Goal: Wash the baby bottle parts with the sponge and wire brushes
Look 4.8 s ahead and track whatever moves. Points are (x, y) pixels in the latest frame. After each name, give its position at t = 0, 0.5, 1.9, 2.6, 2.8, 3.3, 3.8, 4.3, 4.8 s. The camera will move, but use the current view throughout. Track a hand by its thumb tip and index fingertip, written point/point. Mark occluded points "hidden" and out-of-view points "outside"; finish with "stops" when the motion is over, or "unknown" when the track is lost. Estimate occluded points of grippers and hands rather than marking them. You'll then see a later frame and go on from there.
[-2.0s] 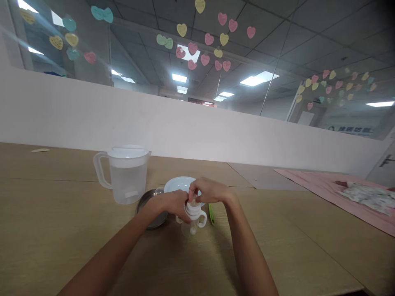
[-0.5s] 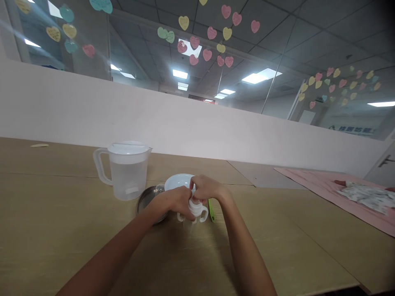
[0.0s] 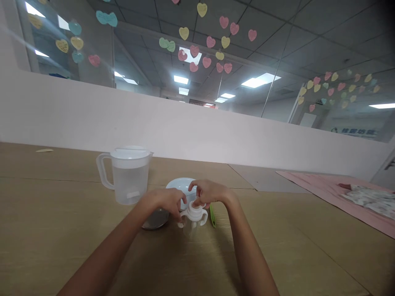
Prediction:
clear bottle cap: hidden (159, 198) (196, 200) (196, 202) (196, 202) (195, 201) (196, 200) (212, 182) hidden
left hand: (180, 222)/(185, 209) (165, 198)/(168, 190) (195, 211)/(202, 189) unknown
right hand: (195, 207)/(190, 193) (192, 208)/(187, 191) (201, 204)/(201, 199) (216, 180)/(213, 183) (201, 189)/(201, 187) (193, 210)/(194, 200) (194, 207)/(192, 201) (212, 192)/(208, 181) (191, 200)/(191, 200)

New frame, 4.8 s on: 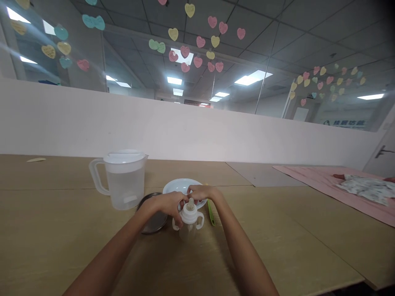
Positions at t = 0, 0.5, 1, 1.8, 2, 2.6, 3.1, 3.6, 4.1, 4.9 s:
white bottle collar ring: (190, 210) (190, 210) (190, 210) (189, 210) (190, 207) (201, 168) (216, 156) (204, 163) (191, 176) (190, 175)
clear silicone nipple: (191, 202) (191, 202) (191, 203) (190, 203) (191, 199) (205, 163) (221, 154) (208, 160) (193, 170) (193, 172)
weighted bottle straw: (190, 224) (190, 224) (190, 224) (190, 224) (189, 222) (195, 186) (186, 173) (179, 192) hidden hidden
left hand: (184, 231)/(184, 213) (181, 228)/(184, 214) (181, 227)/(184, 216) (181, 227)/(184, 217) (181, 228)/(183, 217) (193, 199)/(197, 181) (184, 178)/(187, 177) (177, 193)/(175, 197) (195, 183)/(197, 164) (198, 185)/(196, 167)
right hand: (189, 201)/(189, 201) (187, 196)/(193, 202) (187, 219)/(191, 208) (189, 205)/(193, 202) (195, 200)/(190, 201) (211, 162)/(207, 158) (226, 151)/(225, 147) (212, 157)/(210, 154) (194, 166)/(196, 166) (193, 169)/(191, 168)

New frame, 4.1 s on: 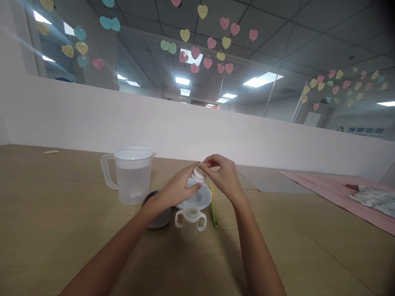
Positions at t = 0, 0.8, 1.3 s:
white bottle collar ring: (198, 175) (198, 174) (185, 191)
clear silicone nipple: (201, 169) (201, 172) (193, 188)
left hand: (202, 182)/(205, 163) (205, 185)/(204, 167) (190, 197)/(189, 188)
right hand: (202, 165)/(204, 165) (201, 168)/(199, 167) (210, 177)/(214, 180)

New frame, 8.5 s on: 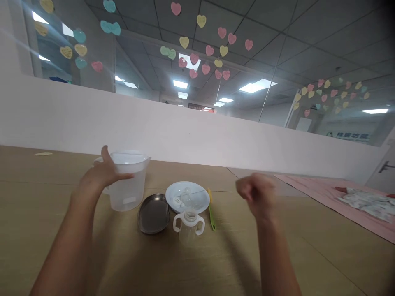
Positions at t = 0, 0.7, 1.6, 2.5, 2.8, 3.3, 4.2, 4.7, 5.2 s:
weighted bottle straw: hidden hidden (188, 174) (186, 180) (178, 172) (177, 170) (169, 175) (151, 206) (148, 213)
yellow sponge brush with green handle: (211, 210) (210, 205) (203, 183) (210, 179) (197, 186) (200, 185) (208, 183) (204, 190) (208, 185)
right hand: (249, 182)/(241, 200) (209, 209)/(209, 208) (209, 194)/(207, 189) (212, 193)/(210, 187) (207, 197)/(201, 191) (210, 196)/(205, 190) (216, 193)/(214, 191) (216, 198)/(211, 194) (215, 192)/(214, 186)

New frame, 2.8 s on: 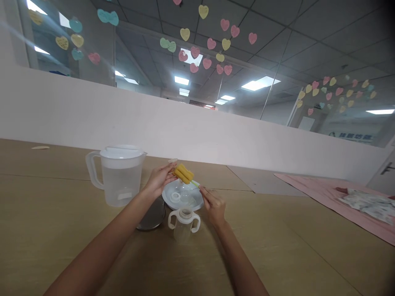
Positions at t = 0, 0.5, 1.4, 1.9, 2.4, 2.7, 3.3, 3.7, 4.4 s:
clear bottle cap: (189, 197) (189, 197) (189, 197) (189, 197) (189, 197) (189, 197) hidden hidden (189, 180)
weighted bottle straw: (174, 168) (173, 165) (164, 171) (146, 202) (142, 209) (145, 200) stops
yellow sponge brush with green handle: (194, 183) (197, 182) (205, 180) (202, 187) (206, 182) (205, 185) (209, 193) (208, 190) (204, 183)
left hand: (175, 164)/(177, 164) (169, 160)/(173, 161) (170, 170)/(168, 174) (152, 195)/(153, 195) (151, 199)/(152, 199) (170, 191)/(170, 195) (186, 205)/(180, 212) unknown
right hand: (204, 194)/(198, 188) (206, 193)/(202, 187) (214, 190)/(211, 188) (213, 195)/(208, 191) (212, 189)/(212, 184) (214, 186)/(216, 184) (226, 190)/(230, 185) (221, 186)/(225, 185) (220, 185)/(218, 185)

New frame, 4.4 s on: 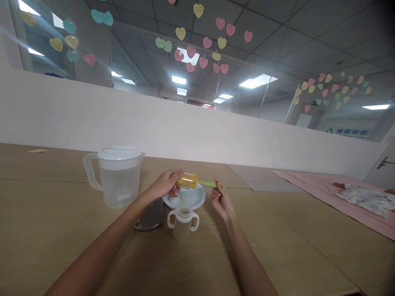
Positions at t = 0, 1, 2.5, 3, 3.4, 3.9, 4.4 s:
clear bottle cap: (187, 180) (153, 190) hidden (154, 196) stops
yellow sponge brush with green handle: (202, 183) (200, 183) (206, 188) (206, 190) stops
left hand: (183, 171)/(182, 181) (153, 193)/(157, 182) (176, 194)/(179, 197) unknown

